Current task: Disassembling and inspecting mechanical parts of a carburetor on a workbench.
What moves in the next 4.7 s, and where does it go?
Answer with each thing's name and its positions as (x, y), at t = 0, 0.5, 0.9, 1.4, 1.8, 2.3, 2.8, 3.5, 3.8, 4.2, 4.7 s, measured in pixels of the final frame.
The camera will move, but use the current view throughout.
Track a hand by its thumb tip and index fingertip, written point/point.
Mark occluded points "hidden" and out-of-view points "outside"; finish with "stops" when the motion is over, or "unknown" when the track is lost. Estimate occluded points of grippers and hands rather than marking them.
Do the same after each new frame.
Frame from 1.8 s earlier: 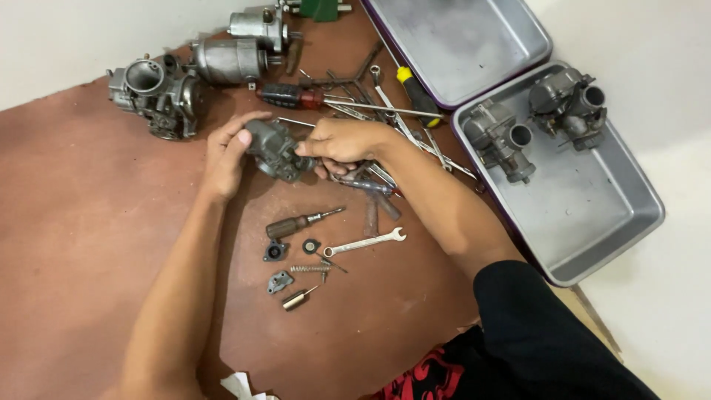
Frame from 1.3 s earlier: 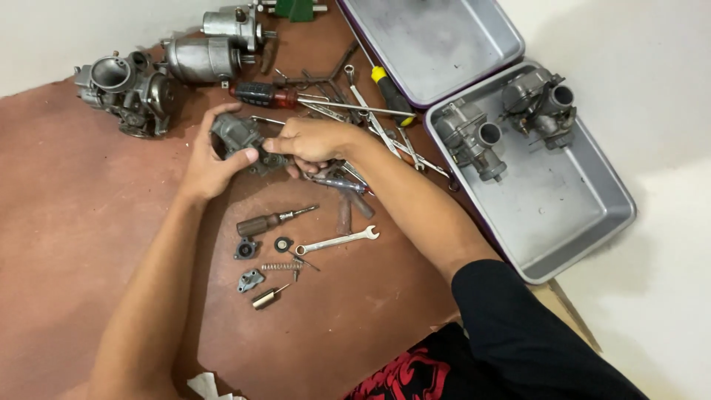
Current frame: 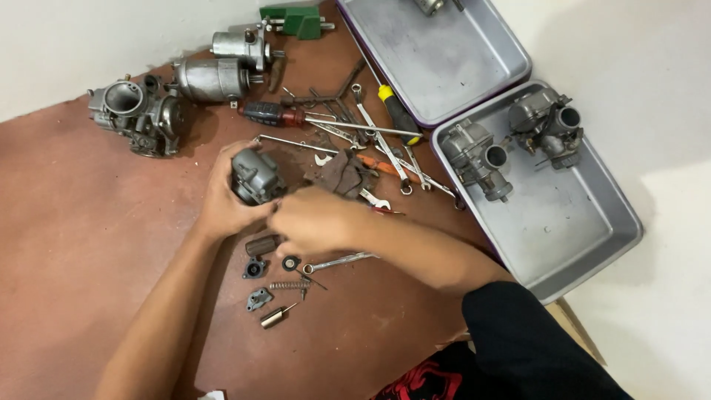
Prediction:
short brown-handled screwdriver: (267, 244) (269, 220) (212, 149) (176, 163) (234, 135) (233, 134) (242, 163) (264, 175) (262, 168) (271, 156) (284, 165)
left hand: (288, 200)/(258, 147) (290, 200)/(260, 145) (291, 206)/(262, 149) (297, 208)/(262, 147) (290, 217)/(245, 127) (291, 213)/(217, 120) (291, 213)/(237, 121) (293, 207)/(254, 136) (260, 186)/(248, 142) (241, 174)/(251, 151) (215, 155)/(252, 145)
right hand: (282, 254)/(293, 238) (304, 231)/(282, 211) (270, 166)/(245, 123) (255, 175)/(229, 147) (308, 145)/(274, 120) (280, 136)/(258, 106) (267, 177)/(254, 150) (286, 189)/(265, 161) (287, 174)/(254, 151) (291, 160)/(262, 134) (302, 162)/(296, 140)

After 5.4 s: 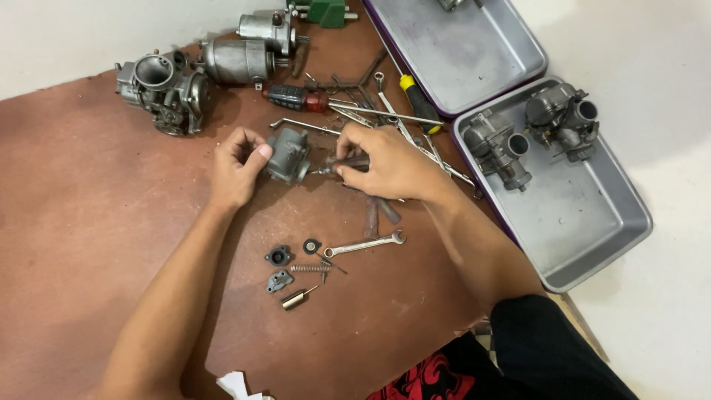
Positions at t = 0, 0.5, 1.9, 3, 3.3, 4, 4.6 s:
short brown-handled screwdriver: (344, 167) (352, 171) (349, 152) (352, 153) (351, 142) (354, 140) (329, 144)
left hand: (269, 147)/(265, 146) (273, 154)/(274, 135) (303, 188)/(292, 133) (305, 186)/(293, 132) (310, 183)/(295, 128) stops
right hand: (341, 175)/(342, 159) (361, 181)/(350, 169) (352, 156)/(337, 154) (349, 141)/(332, 156) (351, 149)/(334, 138) (344, 144)/(347, 130) (316, 151)/(314, 145)

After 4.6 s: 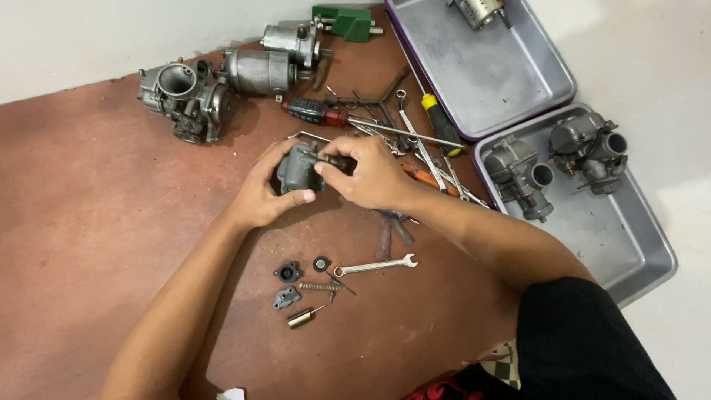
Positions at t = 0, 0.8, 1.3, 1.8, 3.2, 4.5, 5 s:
short brown-handled screwdriver: (337, 162) (336, 163) (336, 166) (336, 166) (348, 175) (378, 173) (368, 106)
left hand: (319, 198)/(307, 145) (319, 200)/(309, 145) (320, 198)/(308, 145) (319, 199)/(309, 145) (320, 199)/(309, 144) (305, 192)/(312, 143) (313, 211)/(309, 138)
right hand: (324, 169)/(322, 162) (318, 168)/(323, 155) (322, 170)/(327, 158) (322, 170)/(328, 160) (334, 179)/(334, 168) (377, 184)/(367, 169) (356, 120)/(363, 55)

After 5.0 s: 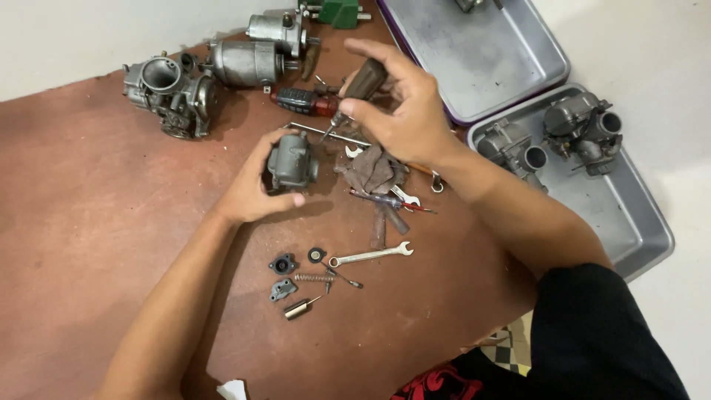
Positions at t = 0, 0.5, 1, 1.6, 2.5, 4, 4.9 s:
short brown-handled screwdriver: (355, 94) (320, 135) (298, 147) (269, 157) hidden (327, 161) (366, 163)
left hand: (306, 204)/(299, 130) (298, 196)/(296, 129) (303, 195)/(296, 135) (301, 192)/(297, 155) (307, 190)/(286, 185) (316, 194)/(293, 135) (310, 185)/(289, 125)
right hand: (344, 110)/(347, 42) (317, 157)/(305, 105) (288, 162)/(277, 115) (267, 162)/(242, 130) (234, 125)/(248, 170) (336, 171)/(341, 156) (312, 119)/(318, 95)

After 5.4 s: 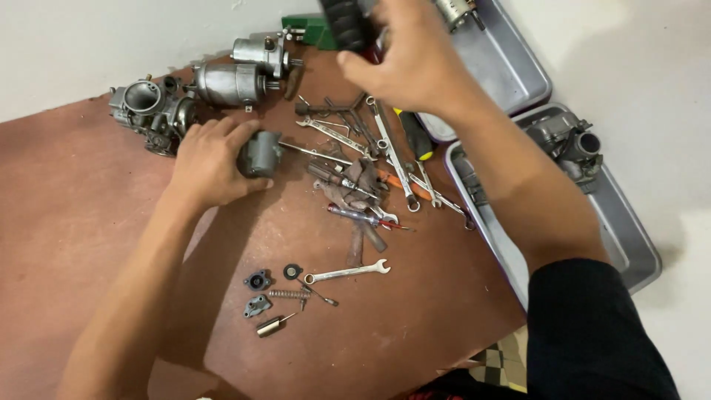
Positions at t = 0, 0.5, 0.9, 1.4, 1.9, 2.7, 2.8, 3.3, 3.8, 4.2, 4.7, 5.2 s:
small grey carburetor body: (260, 153) (247, 141) (245, 133) (244, 131) (243, 131) (252, 135) (251, 132) (250, 128) (250, 136) (243, 130) (241, 138) (233, 137)
long red and black screwdriver: (364, 44) (402, 55) (372, 65) (368, 63) (358, 54) (366, 176) (362, 186) (356, 202) (358, 201) (350, 197) stops
large silver carburetor: (153, 112) (153, 112) (153, 112) (153, 112) (153, 112) (153, 112) (153, 112) (153, 112) (153, 112) (153, 112) (131, 100) (121, 105)
left hand: (266, 187)/(253, 122) (257, 177)/(234, 114) (260, 168)/(227, 113) (259, 165)/(226, 110) (259, 165)/(228, 108) (236, 156)/(253, 110) (238, 155)/(256, 104) (244, 152)/(253, 94) (235, 158)/(254, 111) (236, 156)/(252, 100) (229, 163)/(247, 116) (220, 163)/(228, 105)
right hand: (351, 56)/(363, 35) (452, 26)/outside (421, 48)/(435, 3) (419, 45)/(435, 2) (406, 32)/outside (405, 179)/(396, 185) (402, 187)/(389, 196) (391, 210)/(373, 211) (393, 206)/(373, 205) (385, 201)/(365, 200) (386, 203)/(366, 207) (386, 201)/(366, 207)

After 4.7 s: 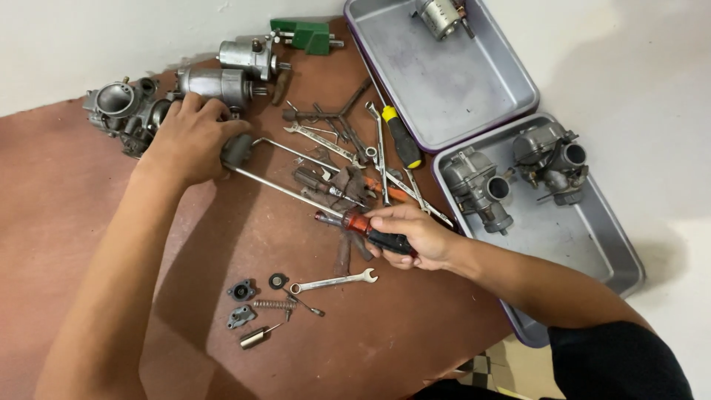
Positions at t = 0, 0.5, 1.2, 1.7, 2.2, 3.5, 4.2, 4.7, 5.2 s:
small grey carburetor body: (235, 150) (228, 149) (222, 173) (216, 170) (219, 171) (224, 167) stops
long red and black screwdriver: (341, 217) (338, 215) (333, 227) (332, 229) (332, 230) (338, 213) (370, 161) (360, 128) (362, 126)
left hand: (224, 175)/(243, 129) (215, 175)/(225, 118) (192, 191)/(232, 140) (211, 198)/(221, 142) (215, 198)/(217, 157) (217, 198)/(216, 161) (215, 198)/(214, 155) stops
right hand: (377, 218)/(358, 222) (377, 216)/(358, 222) (373, 224)/(352, 230) (372, 227)/(351, 229) (370, 228)/(348, 233) (346, 225)/(355, 199) (377, 179)/(389, 163) (370, 148)/(382, 137) (371, 141)/(377, 128)

